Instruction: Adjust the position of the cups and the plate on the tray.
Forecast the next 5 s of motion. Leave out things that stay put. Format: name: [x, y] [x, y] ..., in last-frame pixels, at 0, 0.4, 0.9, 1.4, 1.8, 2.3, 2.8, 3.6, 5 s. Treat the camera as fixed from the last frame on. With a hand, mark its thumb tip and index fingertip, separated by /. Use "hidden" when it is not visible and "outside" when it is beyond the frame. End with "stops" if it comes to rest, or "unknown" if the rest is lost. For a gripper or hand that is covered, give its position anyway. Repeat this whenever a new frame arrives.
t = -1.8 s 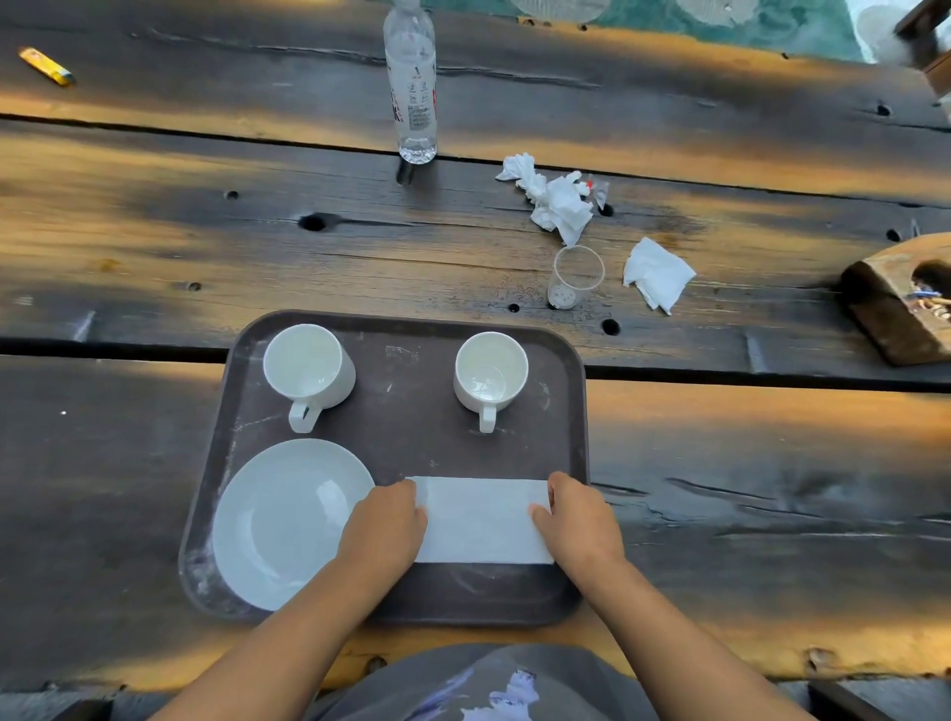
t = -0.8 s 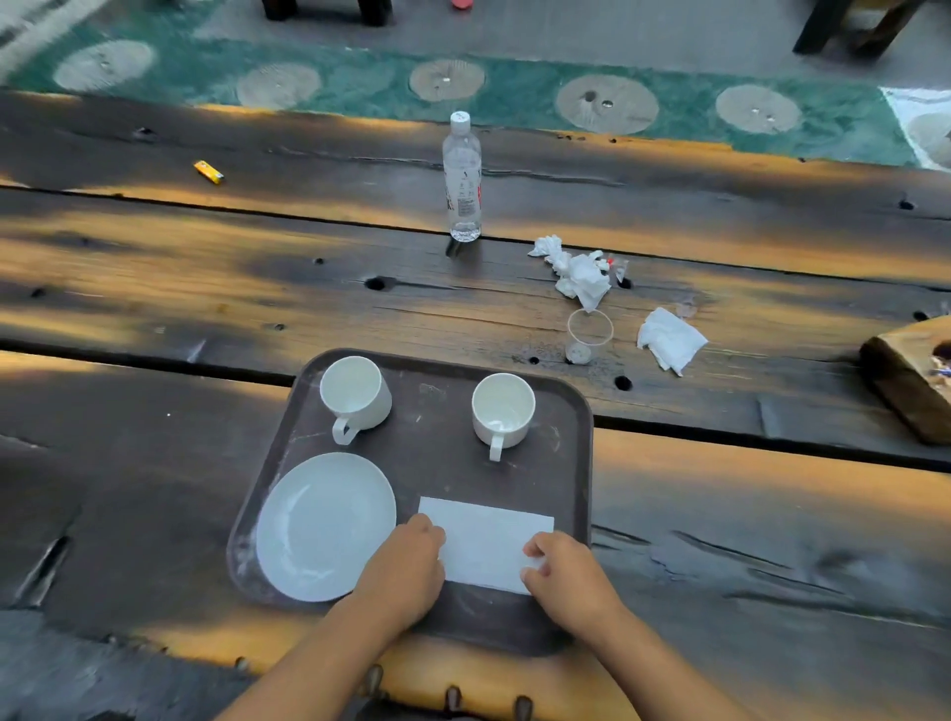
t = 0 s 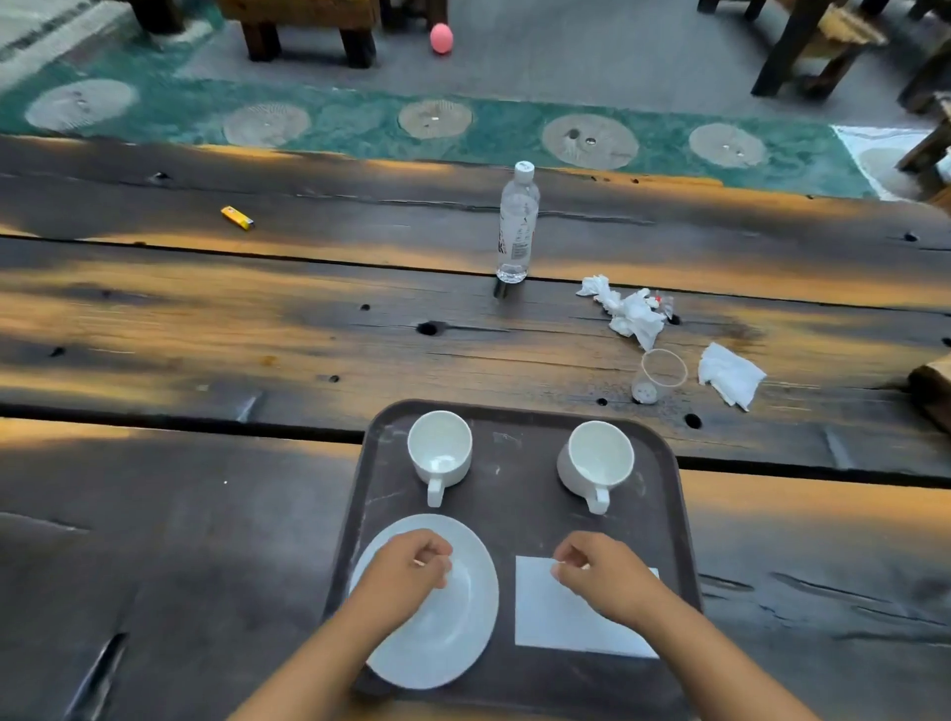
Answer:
white ceramic mug: [440, 450] [440, 450] [439, 447] [440, 448] [437, 439] stops
left hand: [439, 561]/[450, 559] [400, 481]/[390, 460] [441, 491]/[424, 425] [440, 493]/[431, 426] [441, 484]/[427, 420] [440, 476]/[428, 413] [440, 473]/[427, 412] [421, 469]/[395, 423] [612, 501]/[590, 451]
right hand: [556, 564]/[559, 564] [471, 465]/[484, 447] [431, 477]/[446, 419] [432, 479]/[445, 422] [430, 468]/[438, 410] [431, 462]/[442, 409] [431, 460]/[441, 407] [451, 465]/[469, 421] [657, 502]/[665, 478]

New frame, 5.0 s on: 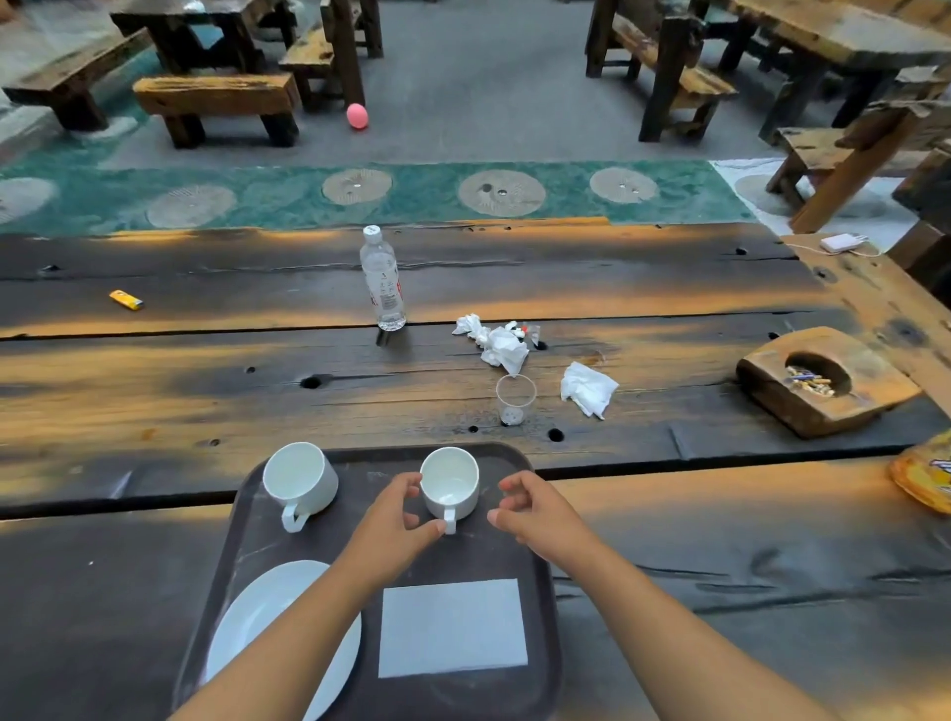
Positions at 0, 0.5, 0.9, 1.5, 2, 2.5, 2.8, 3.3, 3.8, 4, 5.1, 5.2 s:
white ceramic mug: [449, 485] [449, 485] [450, 484] [450, 481] [454, 470] stops
left hand: [445, 518]/[429, 475] [443, 510]/[412, 458] [450, 513]/[421, 461] [451, 505]/[441, 458] [455, 491]/[445, 445] [454, 487]/[444, 444] [454, 488]/[443, 447] [438, 504]/[418, 467] [397, 551]/[390, 509] [377, 565]/[370, 521] [238, 607]/[244, 571] [233, 613]/[242, 577]
right hand: [486, 513]/[498, 490] [460, 507]/[483, 463] [445, 510]/[455, 459] [443, 511]/[451, 456] [448, 501]/[455, 448] [449, 495]/[455, 444] [449, 494]/[457, 443] [452, 497]/[477, 455] [433, 541]/[458, 507] [430, 553]/[459, 519] [325, 604]/[349, 566] [329, 608]/[348, 576]

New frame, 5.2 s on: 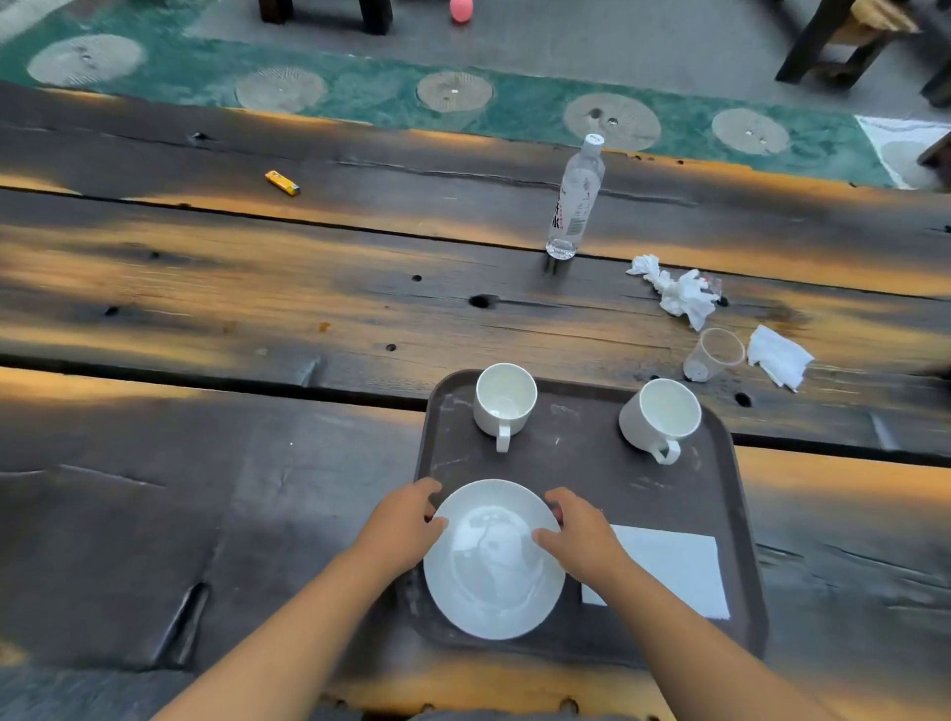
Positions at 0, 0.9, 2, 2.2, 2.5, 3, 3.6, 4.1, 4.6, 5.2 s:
round white plate: [493, 559] [494, 560] [490, 545] [490, 544] [490, 544] [488, 543] [480, 541] stops
left hand: [442, 516]/[438, 484] [431, 554]/[426, 549] [430, 530]/[417, 524] [429, 528]/[418, 522] [427, 530]/[416, 521] [429, 524]/[416, 507] [574, 540]/[560, 536] [624, 598]/[618, 547] [638, 630]/[632, 558] [633, 612]/[633, 548]
right hand: [536, 531]/[543, 503] [562, 561]/[560, 555] [558, 549]/[554, 540] [557, 548]/[554, 539] [558, 548]/[554, 540] [553, 542]/[556, 530] [651, 567]/[641, 553] [700, 608]/[681, 549] [669, 639]/[669, 561] [677, 626]/[671, 551]

